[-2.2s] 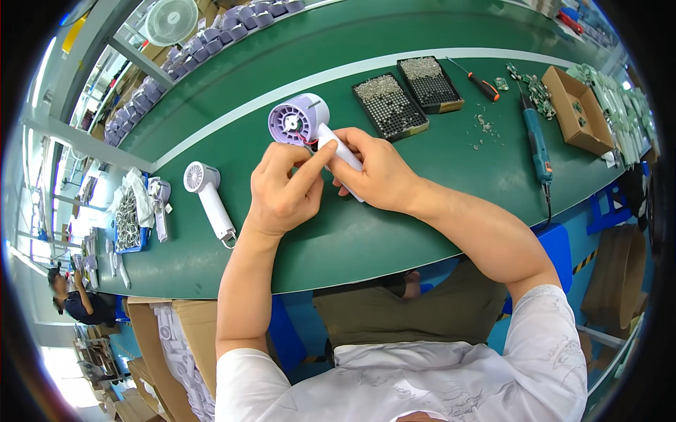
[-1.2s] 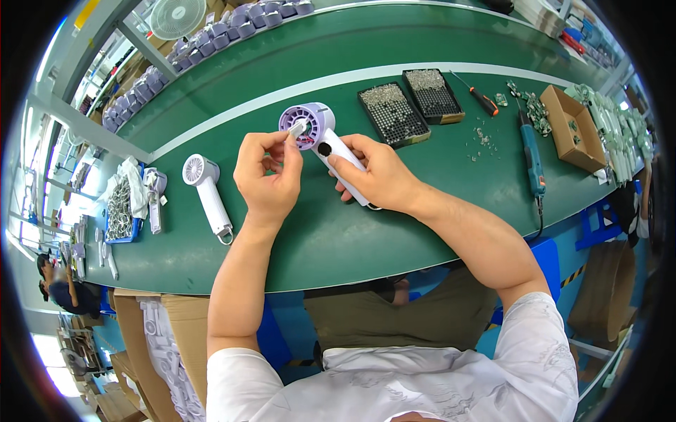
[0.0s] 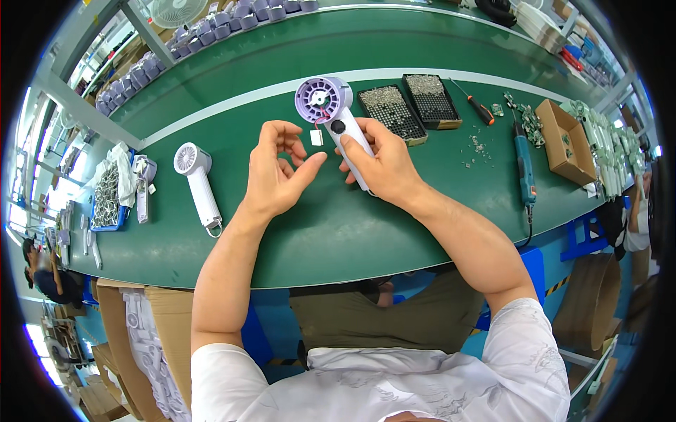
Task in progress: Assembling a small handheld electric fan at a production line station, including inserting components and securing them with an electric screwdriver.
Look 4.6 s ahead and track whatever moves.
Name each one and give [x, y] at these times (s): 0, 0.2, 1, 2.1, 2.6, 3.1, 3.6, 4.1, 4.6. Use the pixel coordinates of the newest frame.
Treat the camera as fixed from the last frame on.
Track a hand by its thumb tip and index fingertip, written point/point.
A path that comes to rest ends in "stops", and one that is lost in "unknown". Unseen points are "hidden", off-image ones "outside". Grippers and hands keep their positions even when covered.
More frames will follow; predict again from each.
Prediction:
lavender handheld fan with open head and dangling wired plate: [338, 124] [340, 121] [341, 119] [345, 108] [328, 118] stops
left hand: [317, 156]/[296, 131] [289, 143]/[290, 136] [220, 120]/[251, 148] [320, 144]/[302, 143] [332, 137]/[311, 138] [308, 127]/[300, 131] [307, 126]/[304, 122] [306, 127]/[308, 117] [309, 126]/[308, 123]
right hand: [342, 139]/[342, 129] [346, 134]/[343, 125] [350, 135]/[343, 124] [350, 124]/[344, 109] [336, 133]/[332, 118] [337, 131]/[327, 120] stops

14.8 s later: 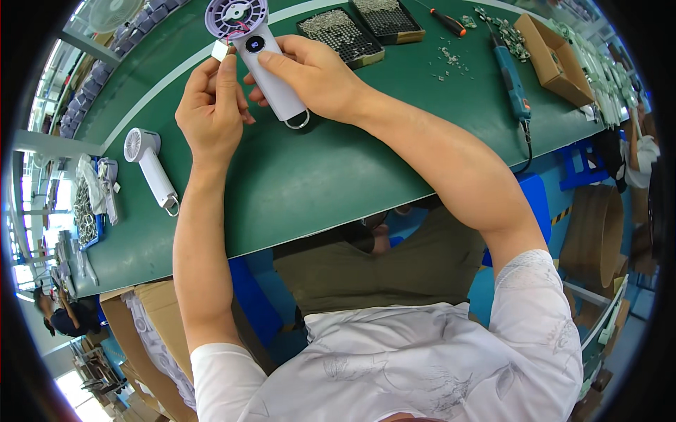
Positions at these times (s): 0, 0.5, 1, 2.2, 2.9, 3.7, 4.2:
lavender handheld fan with open head and dangling wired plate: [256, 46] [257, 49] [261, 48] [261, 51] [263, 55] [231, 65] outside
left hand: [232, 62]/[235, 54] [236, 63]/[239, 58] [239, 64]/[242, 56] [239, 65]/[243, 53] [271, 78]/[276, 73] [243, 73]/[247, 79] [251, 67]/[268, 77]
right hand: [262, 55]/[254, 62] [264, 58]/[260, 61] [268, 57]/[262, 60] [269, 57]/[262, 61] [278, 52]/[260, 66] [277, 105]/[289, 75] [295, 20]/[316, 14]

